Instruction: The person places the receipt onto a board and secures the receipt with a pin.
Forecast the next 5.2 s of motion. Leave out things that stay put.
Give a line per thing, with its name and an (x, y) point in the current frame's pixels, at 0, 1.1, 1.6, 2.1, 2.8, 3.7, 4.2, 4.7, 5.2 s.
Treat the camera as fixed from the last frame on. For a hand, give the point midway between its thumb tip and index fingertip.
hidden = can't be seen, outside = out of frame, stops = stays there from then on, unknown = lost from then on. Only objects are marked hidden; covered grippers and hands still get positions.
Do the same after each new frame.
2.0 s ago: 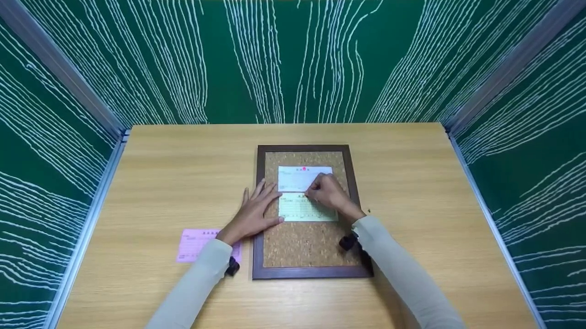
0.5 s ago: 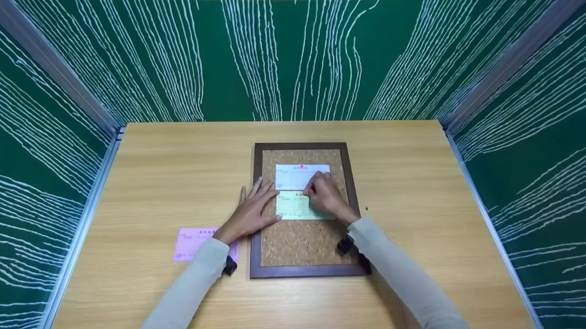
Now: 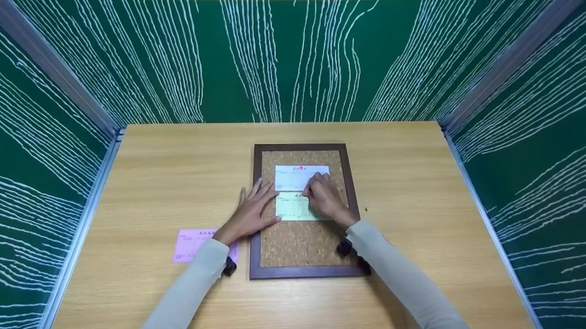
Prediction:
right hand: (319, 192) (319, 193) (316, 190) (316, 191) (315, 193) (314, 192) (315, 193) (316, 192) (329, 187)

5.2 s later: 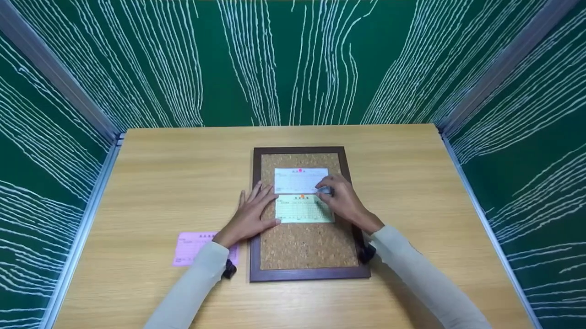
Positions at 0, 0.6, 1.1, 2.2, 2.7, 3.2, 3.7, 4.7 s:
left hand: (292, 206) (292, 206) (292, 205) (292, 206) (292, 206) (291, 205) (289, 203) (258, 210)
right hand: (328, 190) (343, 194) (352, 194) (361, 197) stops

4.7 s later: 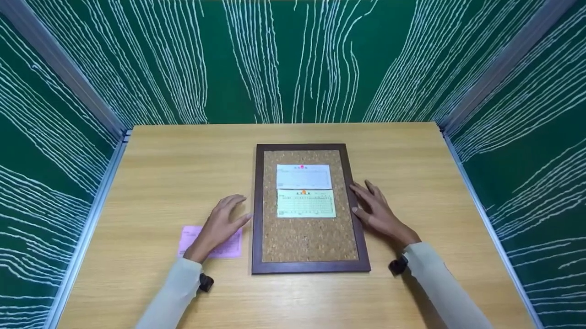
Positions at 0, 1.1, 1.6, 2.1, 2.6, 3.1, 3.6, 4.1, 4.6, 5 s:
left hand: (260, 205) (224, 218) (212, 222) (201, 226) (197, 226) (197, 228) (198, 229) (196, 223) (198, 218) (195, 216)

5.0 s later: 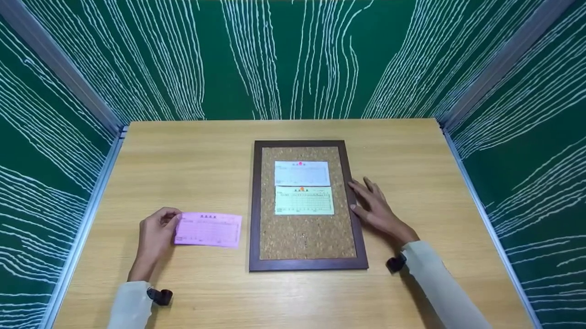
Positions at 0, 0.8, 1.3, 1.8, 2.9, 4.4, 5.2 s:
pink receipt: (208, 229) (208, 224) (209, 221) (209, 219) (211, 214) (217, 214) (223, 213)
left hand: (192, 213) (192, 209) (193, 206) (193, 206) (195, 201) (203, 199) (208, 198)

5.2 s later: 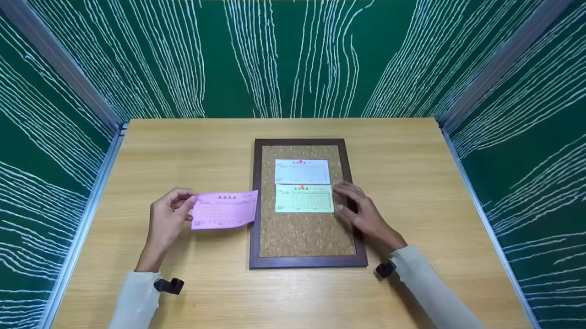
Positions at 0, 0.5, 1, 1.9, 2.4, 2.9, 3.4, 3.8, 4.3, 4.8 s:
pink receipt: (224, 210) (230, 210) (238, 209) (252, 211) (255, 212) (270, 210) (283, 209) (291, 212) (302, 218) (306, 223)
left hand: (209, 195) (215, 194) (223, 193) (238, 193) (242, 194) (253, 195) (265, 196) (274, 199) (284, 203) (290, 207)
right hand: (347, 195) (333, 201) (320, 206) (292, 209) (294, 212) (311, 212) (324, 209) (330, 212) (340, 218) (345, 225)

